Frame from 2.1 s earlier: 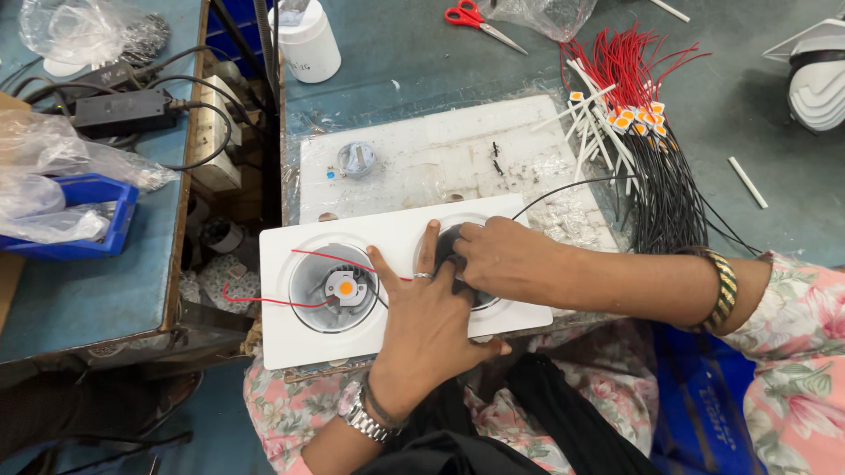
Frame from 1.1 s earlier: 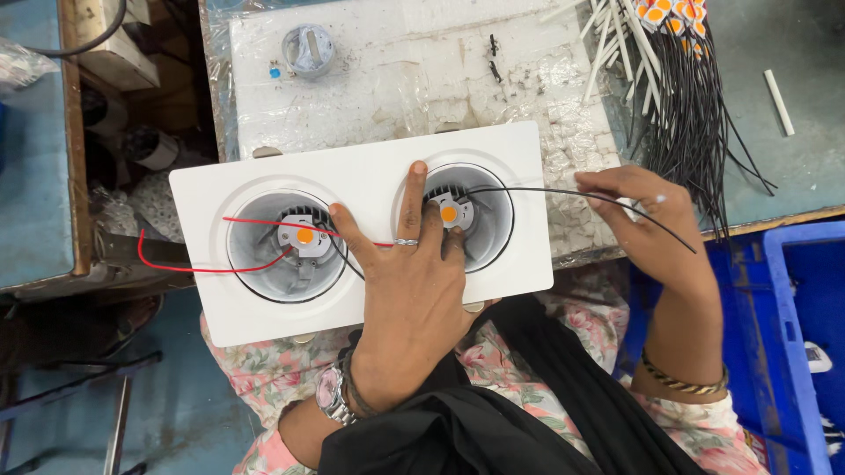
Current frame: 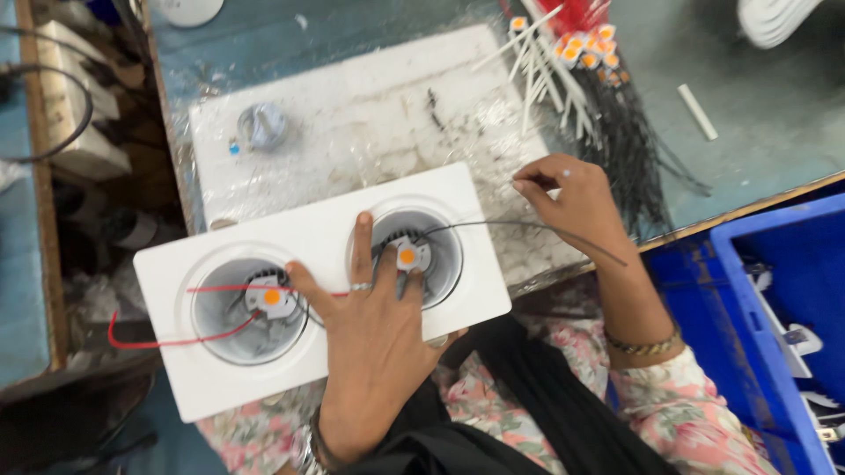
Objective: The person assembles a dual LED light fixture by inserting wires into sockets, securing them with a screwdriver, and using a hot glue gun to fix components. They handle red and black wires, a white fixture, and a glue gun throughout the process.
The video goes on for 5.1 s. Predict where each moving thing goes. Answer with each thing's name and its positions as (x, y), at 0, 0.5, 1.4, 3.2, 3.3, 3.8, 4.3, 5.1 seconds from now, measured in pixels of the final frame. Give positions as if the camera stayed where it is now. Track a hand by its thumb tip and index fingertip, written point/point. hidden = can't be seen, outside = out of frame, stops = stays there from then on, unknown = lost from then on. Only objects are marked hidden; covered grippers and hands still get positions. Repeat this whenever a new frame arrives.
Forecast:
green electric screwdriver: hidden hidden hidden outside (406, 27) (489, 113) (484, 141) (517, 72)
left hand: (468, 327)/(414, 263) (458, 330)/(411, 276) (453, 327)/(399, 293) (410, 321)/(402, 318) (413, 315)/(405, 313) (417, 308)/(407, 307) (419, 311)/(408, 309) (420, 311)/(407, 280)
right hand: (517, 184)/(521, 174) (522, 103)/(524, 100) (474, 190)/(474, 178) outside outside (642, 109)/(454, 120) (587, 176)/(438, 135) outside/(528, 43)

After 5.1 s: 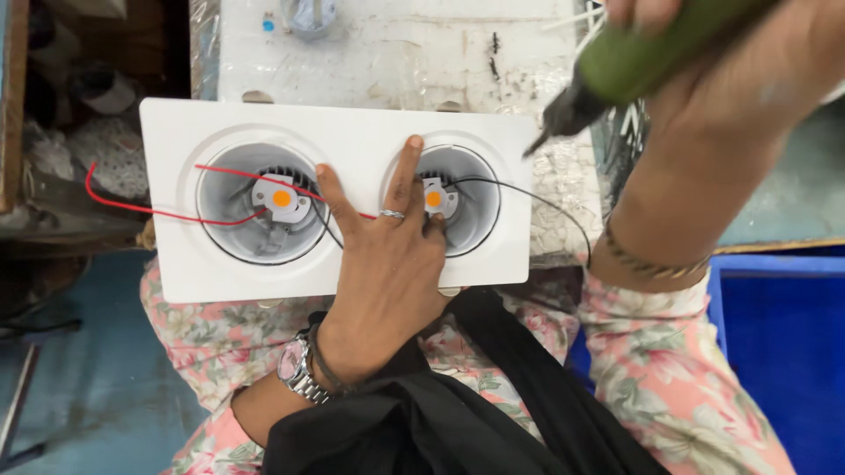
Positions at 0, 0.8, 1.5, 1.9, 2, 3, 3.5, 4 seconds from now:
green electric screwdriver: (654, 46) hidden hidden hidden hidden hidden hidden outside
left hand: (428, 268)/(422, 233) (465, 291)/(423, 226) (396, 305)/(363, 211) (391, 302)/(357, 221) (391, 303)/(358, 224) (383, 294)/(354, 219) (381, 292)/(349, 217) (381, 295)/(347, 219)
right hand: outside/(673, 21) (531, 81)/(530, 76) (490, 207)/(479, 191) (417, 213)/(421, 200) (421, 212)/(426, 201) unknown

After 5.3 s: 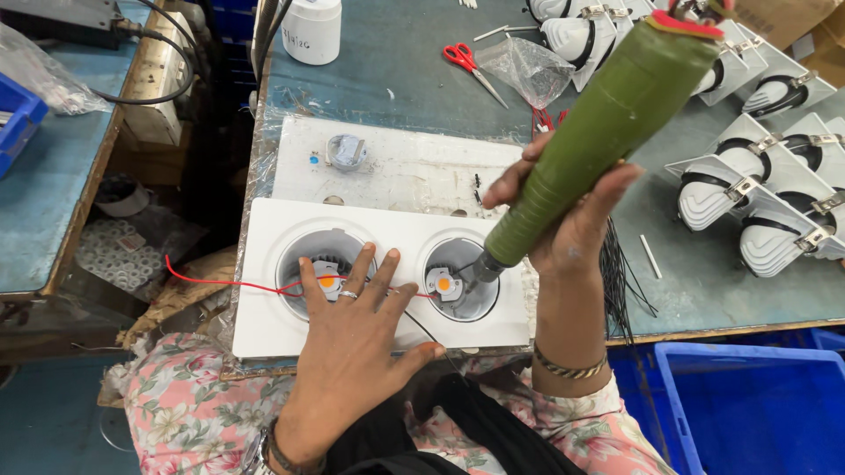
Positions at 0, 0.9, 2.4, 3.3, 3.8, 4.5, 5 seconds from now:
green electric screwdriver: (594, 139) (583, 190) (632, 70) hidden hidden hidden hidden
pair of red and black LED wires: (420, 294) (420, 294) (420, 294) (426, 323) (488, 250) (479, 238) (462, 253)
left hand: (438, 350)/(412, 283) (449, 337)/(425, 279) (482, 252)/(460, 219) (461, 225)/(441, 188) (461, 214)/(440, 178) (467, 203)/(455, 193) (455, 212)/(444, 194)
right hand: (643, 182)/(535, 158) (645, 218)/(531, 186) (560, 196)/(573, 147) (442, 271)/(464, 230) (525, 266)/(512, 257) (496, 252)/(496, 245) (465, 253)/(462, 248)

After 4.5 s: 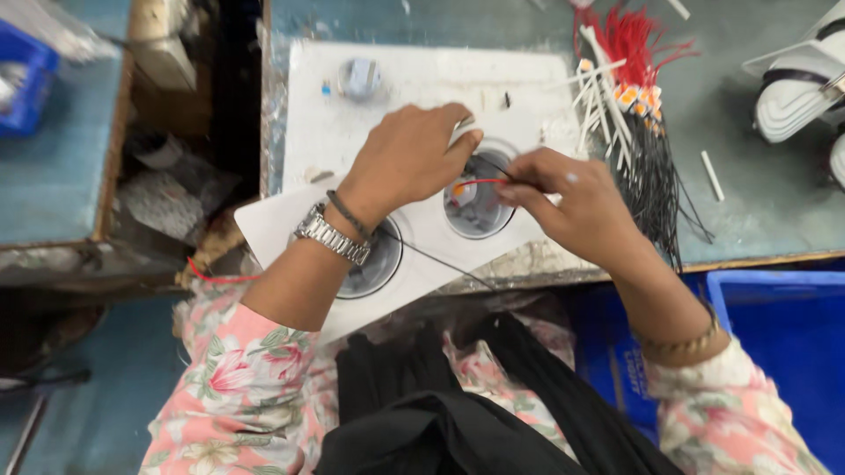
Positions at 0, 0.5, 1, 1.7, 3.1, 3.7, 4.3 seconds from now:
white dual LED light fixture: (409, 227) (395, 232) (394, 232) (402, 235) (404, 233) (400, 237) (401, 243)
pair of red and black LED wires: (494, 177) (472, 194) (525, 239) (479, 210) (481, 213) (480, 223) (480, 229)
left hand: (478, 134)/(465, 125) (465, 146)/(453, 126) (471, 159)/(457, 131) (474, 158)/(455, 134) (478, 162)/(458, 132) (479, 164)/(457, 137) (475, 169)/(452, 148)
right hand: (512, 192)/(512, 183) (479, 195)/(475, 189) (581, 275)/(566, 266) (487, 207)/(477, 206) (489, 219)/(472, 215) (496, 224)/(484, 222) (490, 233)/(475, 230)

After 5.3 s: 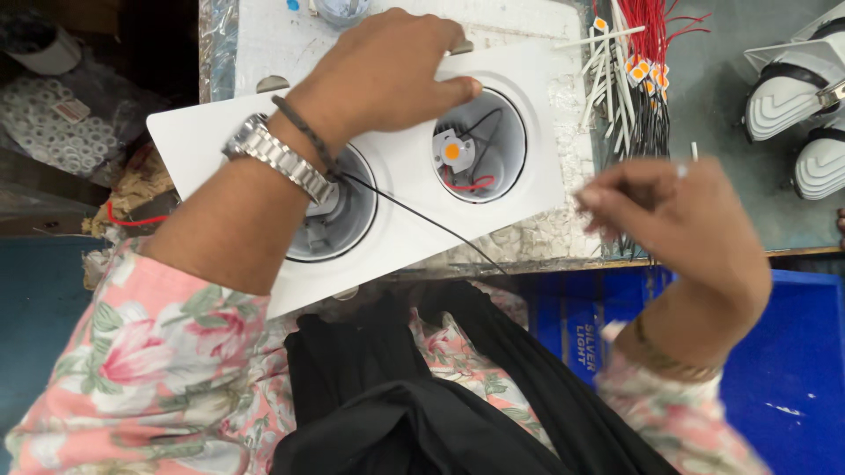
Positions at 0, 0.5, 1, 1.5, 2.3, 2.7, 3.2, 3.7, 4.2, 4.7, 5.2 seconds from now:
white dual LED light fixture: (376, 178) (404, 156) (389, 180) (404, 184) (403, 169) (412, 138) (413, 153) (451, 184) (406, 154) (414, 177) (467, 161)
pair of red and black LED wires: (475, 172) (491, 165) (495, 290) (497, 294) (514, 258) (514, 276) (544, 234) (490, 205) (520, 255) (553, 215) (553, 215)
left hand: (472, 89)/(452, 51) (503, 82)/(491, 39) (491, 113)/(480, 73) (506, 123)/(495, 81) (498, 107)/(488, 61) (493, 67)/(473, 51) (490, 85)/(474, 67) (532, 128)/(530, 76) (512, 95)/(481, 63) (365, 91)/(264, 84) (422, 127)/(362, 141)
right hand: (569, 201)/(564, 195) (494, 228)/(488, 227) (502, 326)/(498, 346) (498, 327)/(493, 340) (498, 253)/(495, 243) (493, 215)/(496, 199) (498, 231)/(503, 224) (492, 227)/(491, 194) (525, 281)/(521, 277) (586, 244)/(589, 217) (573, 144)/(589, 112)

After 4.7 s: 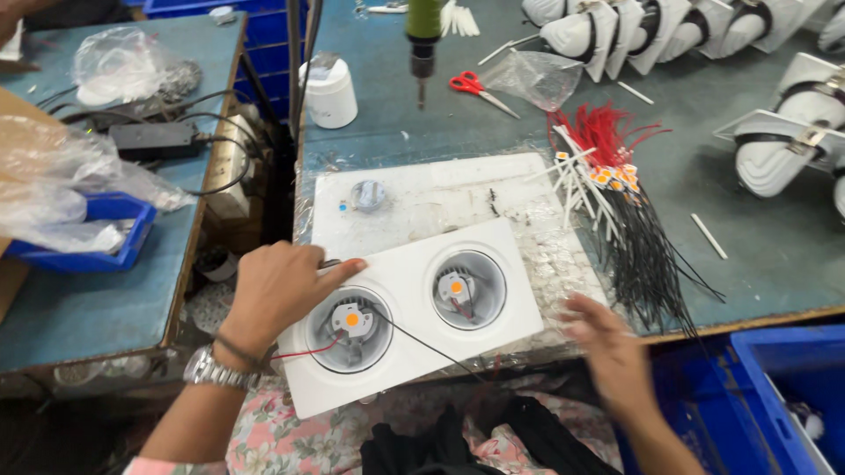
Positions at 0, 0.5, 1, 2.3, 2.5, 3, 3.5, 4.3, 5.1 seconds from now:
white dual LED light fixture: (407, 311) (447, 290) (431, 293) (427, 300) (428, 304) (420, 303) (422, 305) (424, 300) (471, 296)
left hand: (360, 272)/(310, 283) (391, 283)/(363, 300) (400, 307)/(379, 328) (387, 308)/(369, 324) (387, 309)/(370, 327) (389, 309)/(371, 324) (387, 310)/(371, 324) (383, 308)/(365, 328) (411, 314)/(394, 334)
right hand: (572, 328)/(572, 304) (536, 252)/(544, 225) (445, 337)/(434, 320) (433, 351)/(420, 347) (440, 357)/(417, 350) (438, 345)/(429, 340) (440, 350)/(428, 346) (441, 358)/(418, 355) (435, 371)/(430, 352)

